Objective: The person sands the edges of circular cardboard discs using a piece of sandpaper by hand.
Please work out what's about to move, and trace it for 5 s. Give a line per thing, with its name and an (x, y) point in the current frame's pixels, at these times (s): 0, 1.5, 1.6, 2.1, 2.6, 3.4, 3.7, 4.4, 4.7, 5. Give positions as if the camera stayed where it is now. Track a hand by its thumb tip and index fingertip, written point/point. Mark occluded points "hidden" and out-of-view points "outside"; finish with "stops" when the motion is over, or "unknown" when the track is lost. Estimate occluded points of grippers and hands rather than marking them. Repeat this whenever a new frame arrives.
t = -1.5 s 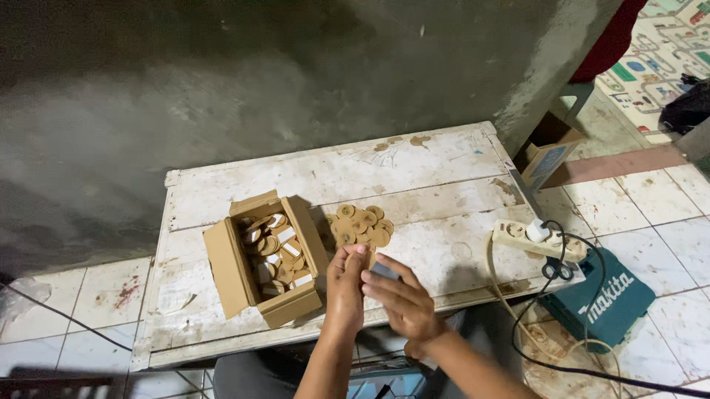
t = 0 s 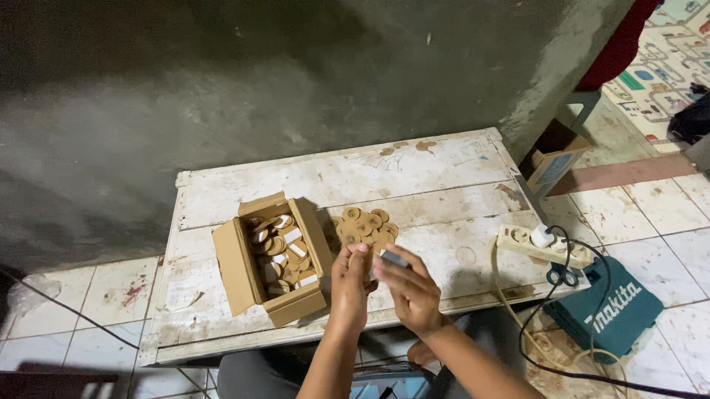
gray sandpaper piece: (394, 259) (397, 264) (391, 268) (394, 273) (393, 274) (395, 273) (397, 273) (407, 263) stops
right hand: (387, 280)/(376, 270) (383, 286)/(381, 275) (384, 292)/(373, 282) (388, 296)/(374, 287) (389, 296)/(375, 288) (391, 295)/(374, 288) (389, 297)/(378, 286) (393, 284)/(387, 273) (388, 283)/(386, 273) (389, 287)/(384, 278)

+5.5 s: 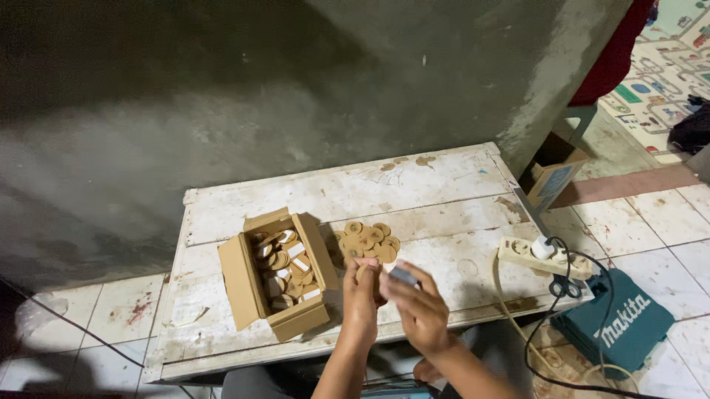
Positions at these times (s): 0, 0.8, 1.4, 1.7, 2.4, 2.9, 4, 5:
right hand: (387, 298)/(386, 287) (386, 306)/(375, 299) (387, 300)/(382, 291) (387, 293)/(385, 284) (384, 301)/(380, 293) (383, 302)/(378, 292) (388, 294)/(384, 283) (389, 292)/(380, 284)

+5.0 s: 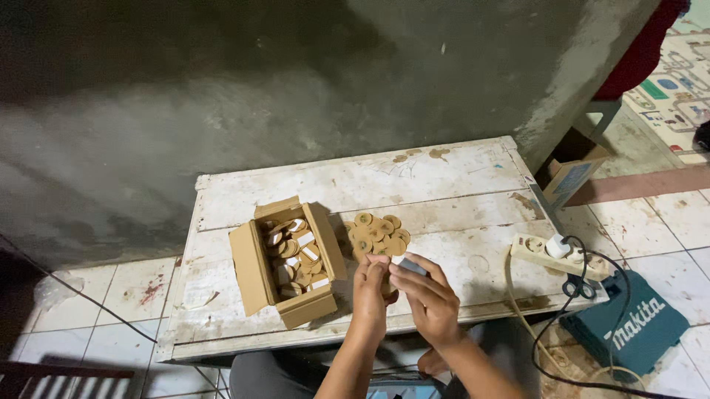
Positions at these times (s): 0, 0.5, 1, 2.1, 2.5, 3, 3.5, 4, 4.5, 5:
gray sandpaper piece: (412, 267) (405, 279) (405, 280) (410, 274) (408, 276) (405, 276) (403, 278) (403, 279) (411, 273) (407, 283)
right hand: (401, 286)/(392, 277) (391, 298)/(387, 288) (398, 301)/(386, 290) (401, 293)/(387, 283) (398, 297)/(387, 286) (396, 296)/(384, 287) (393, 295)/(382, 290) (390, 299)/(383, 288) (396, 289)/(389, 282) (397, 306)/(384, 297)

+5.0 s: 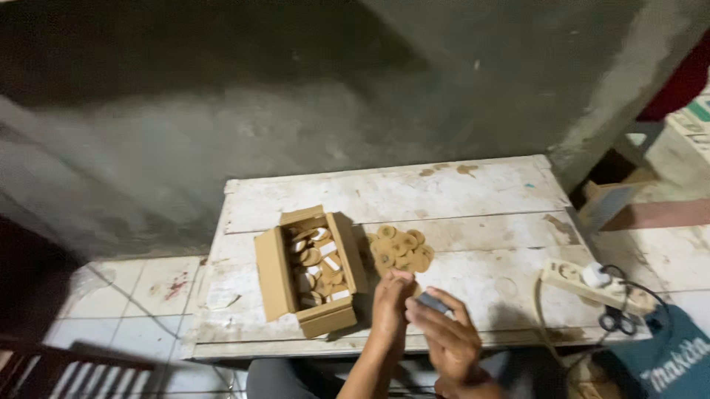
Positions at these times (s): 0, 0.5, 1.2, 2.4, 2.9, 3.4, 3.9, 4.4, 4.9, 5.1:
gray sandpaper piece: (433, 304) (442, 293) (441, 299) (436, 296) (433, 287) (440, 288) (430, 296) (430, 298) (430, 295) (435, 288)
left hand: (407, 280)/(408, 283) (415, 281)/(417, 281) (416, 282)/(418, 285) (413, 275)/(409, 282) (404, 271)/(401, 278) (412, 272)/(416, 290) (403, 280)/(403, 292) (404, 281)/(405, 294) (406, 280)/(404, 297) (404, 281)/(399, 296)
right hand: (422, 327)/(408, 316) (428, 310)/(418, 301) (433, 319)/(418, 309) (432, 319)/(415, 306) (451, 305)/(439, 280) (423, 303)/(418, 300) (422, 319)/(411, 306) (431, 346)/(408, 313) (417, 318)/(414, 307) (426, 304)/(416, 300)

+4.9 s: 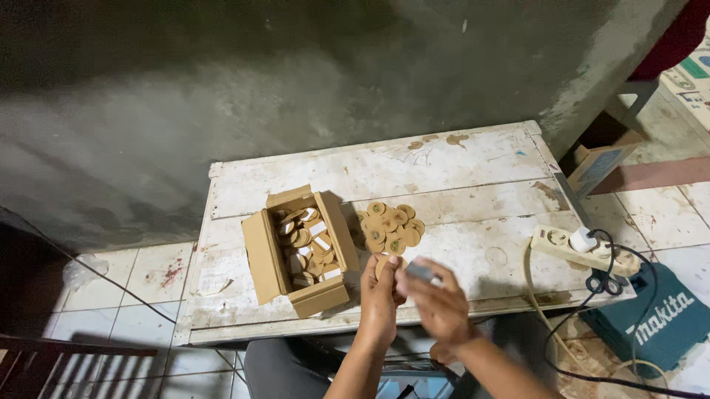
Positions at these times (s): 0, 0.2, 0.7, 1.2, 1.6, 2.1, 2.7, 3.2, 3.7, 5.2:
gray sandpaper piece: (419, 272) (423, 264) (428, 267) (427, 272) (419, 269) (436, 262) (420, 268) (425, 269) (410, 292) (407, 278)
brown cardboard disc: (387, 268) (388, 271) (391, 274) (392, 274) (388, 274) (392, 274) (391, 277) (390, 288) (386, 285) (398, 300)
left hand: (395, 258)/(393, 275) (393, 259)/(389, 274) (396, 260)/(393, 276) (397, 261)/(393, 278) (391, 263)/(393, 277) (394, 259)/(394, 274) (394, 266)/(394, 282) (394, 274)/(388, 290) (395, 275)/(386, 299) (381, 276)/(395, 304)
right hand: (407, 295)/(403, 285) (415, 281)/(404, 277) (415, 285)/(410, 277) (411, 295)/(410, 285) (413, 294)/(403, 285) (421, 284)/(420, 275) (408, 289)/(401, 284) (416, 289)/(407, 282) (413, 319)/(393, 310) (415, 294)/(398, 286)

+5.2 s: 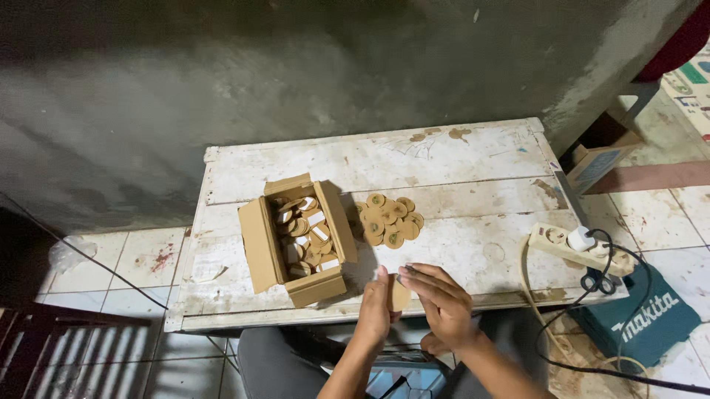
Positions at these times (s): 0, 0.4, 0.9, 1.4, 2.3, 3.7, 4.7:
brown cardboard disc: (398, 293) (401, 300) (408, 305) (404, 300) (391, 291) (392, 287) (390, 284)
left hand: (382, 267)/(395, 296) (389, 271)/(391, 310) (400, 274)/(395, 307) (395, 271)/(399, 299) (381, 265)/(382, 298) (384, 262)/(380, 294) (383, 260)/(387, 288)
right hand: (419, 288)/(402, 279) (421, 290)/(402, 280) (431, 355)/(406, 283) (426, 290)/(403, 280) (415, 292)/(400, 281) (412, 286)/(397, 277) (417, 287)/(398, 278)

